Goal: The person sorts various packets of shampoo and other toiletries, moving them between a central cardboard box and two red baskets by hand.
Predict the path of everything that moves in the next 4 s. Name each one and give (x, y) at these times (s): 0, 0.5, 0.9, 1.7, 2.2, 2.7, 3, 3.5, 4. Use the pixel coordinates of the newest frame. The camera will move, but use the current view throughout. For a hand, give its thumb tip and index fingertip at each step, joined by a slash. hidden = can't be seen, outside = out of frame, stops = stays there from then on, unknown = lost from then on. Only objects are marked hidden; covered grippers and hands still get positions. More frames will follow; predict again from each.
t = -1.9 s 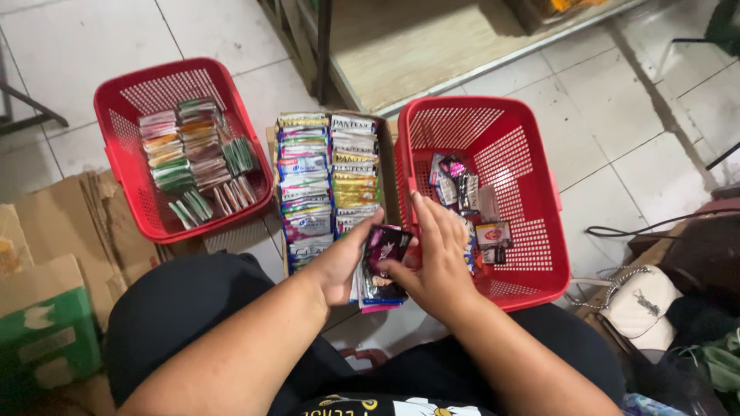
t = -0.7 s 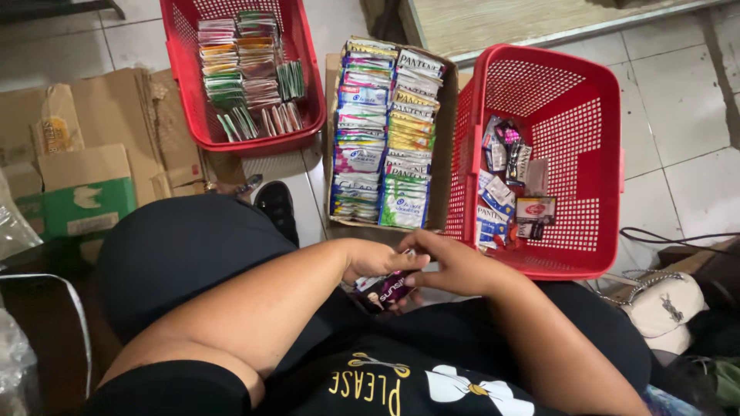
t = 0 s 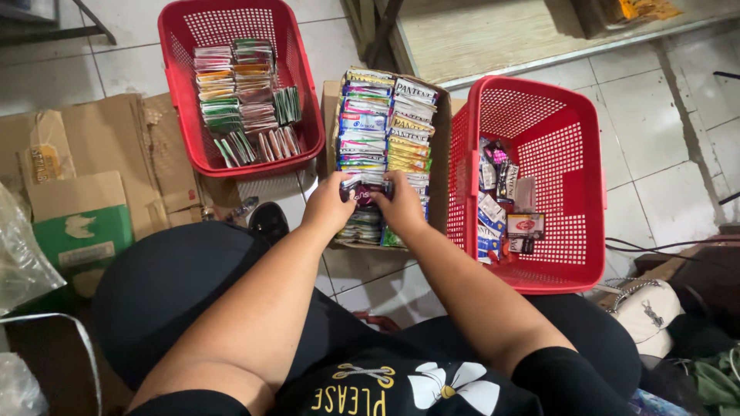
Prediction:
sachet stack with dark purple Sunsilk front: (365, 192) (362, 200) (377, 199) (388, 205) stops
pink Head & Shoulders sachet: hidden hidden hidden (492, 220) (462, 231) (545, 181) (528, 191) (498, 170) (491, 171)
pink Head & Shoulders sachet: hidden hidden hidden (526, 192) (526, 192) (526, 192) (493, 203) (461, 215) (498, 208)
left hand: (356, 201)/(346, 177) (338, 201)/(345, 164) (360, 201)/(371, 170) (456, 234)/(463, 182) (477, 247)/(494, 201) (499, 228)/(488, 167) (470, 203)/(480, 195) (444, 189)/(452, 180) (441, 188)/(454, 180)
right hand: (372, 195)/(388, 177) (372, 201)/(379, 183) (371, 208)/(380, 181) (486, 220)/(493, 197) (445, 224)/(436, 212) (521, 200)/(519, 195) (493, 225)/(484, 210) (450, 231)/(466, 204) (499, 213)/(496, 205)

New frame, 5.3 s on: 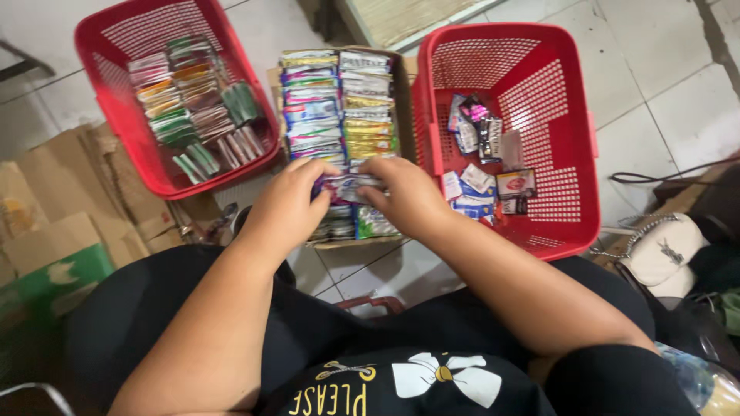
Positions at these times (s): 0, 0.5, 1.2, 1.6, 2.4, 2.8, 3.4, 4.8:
pink Head & Shoulders sachet: (347, 187) (321, 185) hidden hidden hidden hidden hidden hidden
pink Head & Shoulders sachet: (349, 185) (326, 185) (316, 201) stops
pink Head & Shoulders sachet: hidden hidden (481, 171) (481, 171) (495, 173) (559, 153) (472, 147) (484, 153)
left hand: (326, 195)/(331, 173) (306, 183)/(307, 173) (409, 212)/(401, 142) (451, 199)/(441, 187) (434, 186)/(432, 159) (431, 197)/(440, 196) (404, 183)/(413, 184) (413, 187)/(420, 163)
right hand: (363, 195)/(366, 175) (341, 190)/(337, 180) (476, 156)/(483, 136) (450, 199)/(444, 176) (456, 181)/(456, 178) (462, 200)/(457, 188) (420, 218)/(411, 212) (433, 205)/(459, 156)

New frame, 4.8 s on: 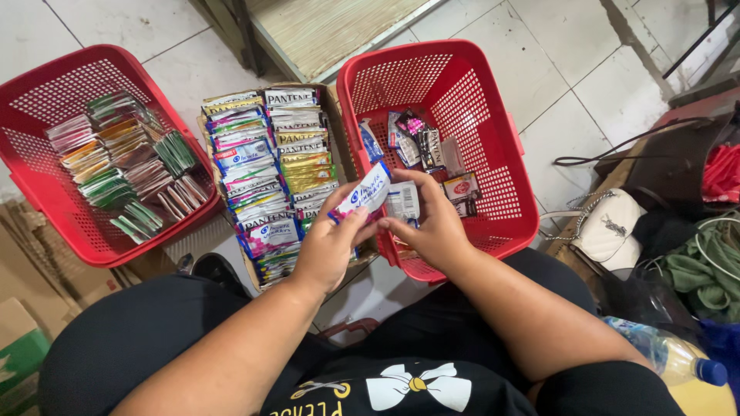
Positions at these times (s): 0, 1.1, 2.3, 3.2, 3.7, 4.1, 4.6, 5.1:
blue Pantene sachet: (401, 202) (373, 223) (344, 199) hidden hidden hidden hidden hidden
blue Pantene sachet: (370, 141) (370, 141) (410, 129) (355, 199) (321, 216) (263, 231) (268, 237) (272, 237)
left hand: (359, 210)/(363, 187) (368, 224)/(376, 217) (329, 200)/(339, 186) (344, 204)/(349, 193) (316, 223)/(313, 203) (248, 237)/(255, 232) (261, 227)/(258, 196) (266, 234)/(266, 194)
right hand: (381, 224)/(396, 175) (393, 214)/(393, 188) (421, 138)/(419, 132) (435, 213)/(436, 193) (345, 216)/(344, 194) (292, 233)/(292, 223) stops

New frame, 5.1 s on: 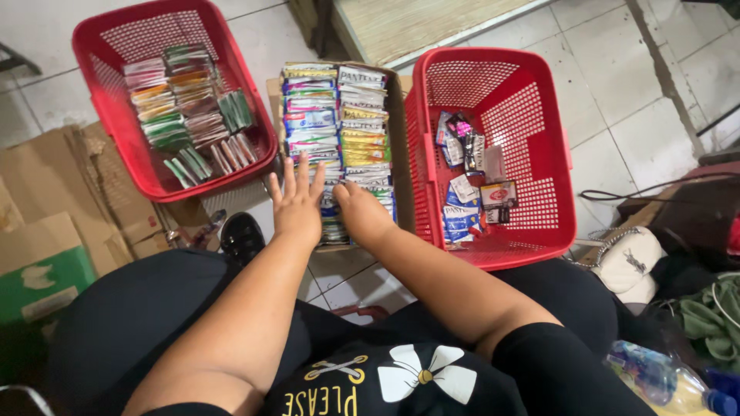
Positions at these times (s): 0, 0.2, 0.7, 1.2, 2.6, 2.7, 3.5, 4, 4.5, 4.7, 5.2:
black Pantene sachet: (474, 151) (474, 151) (474, 151) (469, 165) (442, 183) (443, 182) (419, 185) (424, 214) (415, 198) (430, 196) hidden
black Pantene sachet: hidden hidden hidden hidden hidden hidden (493, 180) (454, 188) (428, 178) (435, 179) (431, 209)
left hand: (313, 200)/(322, 162) (316, 211)/(322, 159) (421, 220)/(415, 146) (451, 223)/(460, 159) (421, 161)/(459, 171) (422, 161)/(459, 171) (399, 164)/(434, 175) (420, 177)/(453, 194) (401, 170)/(416, 160) (421, 188)/(421, 158) (423, 210)/(431, 203)
right hand: (343, 204)/(337, 193) (357, 217)/(357, 191) (468, 180)/(475, 148) (467, 177)/(469, 174) (454, 217)/(455, 204) (452, 207)/(448, 200) (505, 189)/(498, 170) (471, 185)/(469, 164) (447, 172)/(450, 161) (453, 171)/(450, 162) (436, 199)/(434, 192)

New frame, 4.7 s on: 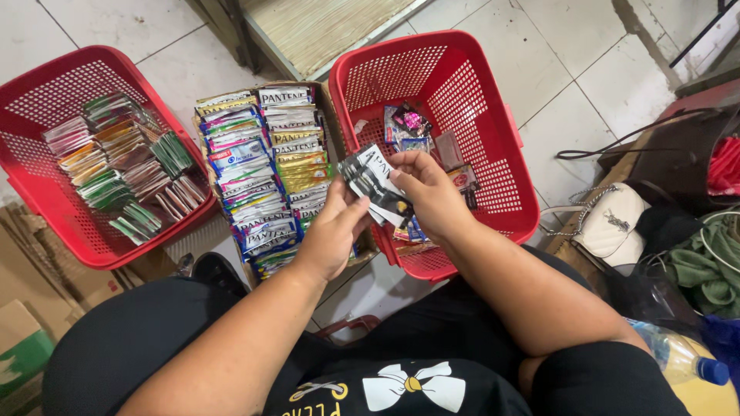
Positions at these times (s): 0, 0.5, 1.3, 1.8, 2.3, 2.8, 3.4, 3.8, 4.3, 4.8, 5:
black Pantene sachet: (377, 185) (381, 216) (377, 210) (374, 213) (369, 206) (342, 188) hidden hidden hidden hidden hidden
green and blue Head & Shoulders sachet: hidden (416, 155) (416, 155) (402, 165) (398, 141) (378, 169) (318, 175) (320, 189) (343, 226) hidden hidden
green and blue Head & Shoulders sachet: hidden hidden (412, 175) (403, 179) (424, 143) (407, 174) (358, 193) (395, 158) (379, 224) (354, 198) (340, 187)
left hand: (362, 200)/(358, 166) (374, 219)/(383, 207) (365, 212)/(373, 200) (362, 215)/(370, 201) (358, 206)/(367, 195) (325, 189)/(343, 177) (310, 195)/(321, 174) (300, 193)/(315, 173) (341, 209)/(361, 212) (338, 204)/(344, 190) (324, 195)/(328, 178)
right hand: (394, 172)/(391, 162) (383, 206)/(381, 197) (412, 200)/(423, 178) (403, 196)/(403, 174) (425, 136)/(435, 114) (410, 167)/(415, 137) (373, 192)/(371, 176) (415, 162)/(416, 148) (379, 221)/(369, 189) (422, 171)/(427, 156) (426, 224)/(437, 187)

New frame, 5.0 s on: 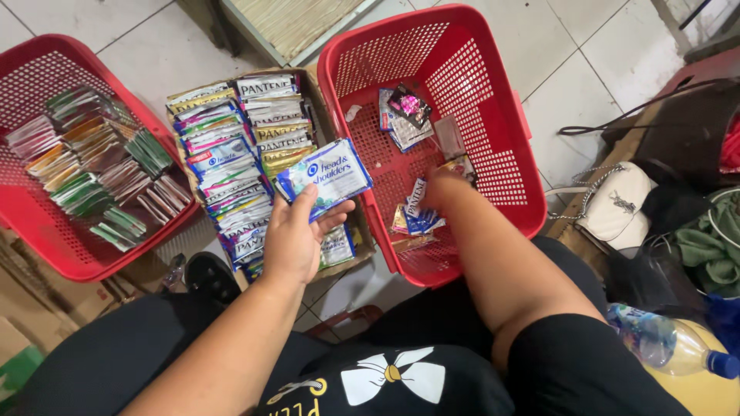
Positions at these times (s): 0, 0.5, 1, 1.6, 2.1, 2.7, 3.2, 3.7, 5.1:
green and blue Head & Shoulders sachet: (325, 179) (328, 176) (324, 180) (317, 200) hidden hidden hidden hidden hidden
blue Pantene sachet: (419, 202) (408, 211) (407, 133) (365, 170) (350, 189) (345, 185) (349, 215) hidden hidden
blue Pantene sachet: hidden hidden (416, 214) (416, 214) (416, 214) (416, 217) (380, 198) (351, 198) hidden
blue Pantene sachet: hidden hidden hidden hidden hidden hidden (427, 215) (415, 214) (358, 202)
left hand: (309, 189)/(313, 170) (312, 184)/(319, 168) (310, 187)/(315, 168) (296, 183)/(338, 178) (339, 201)/(338, 177) (333, 197)/(332, 176) (333, 196)/(351, 186) (333, 199)/(340, 185) (342, 207)/(341, 185)
right hand: (423, 208)/(434, 169) (413, 217)/(425, 184) (428, 144)/(431, 131) (406, 168)/(405, 152) (395, 169)/(406, 159) (419, 202)/(416, 204) (390, 185)/(388, 175) (435, 215)/(417, 196) (400, 173)/(397, 164)

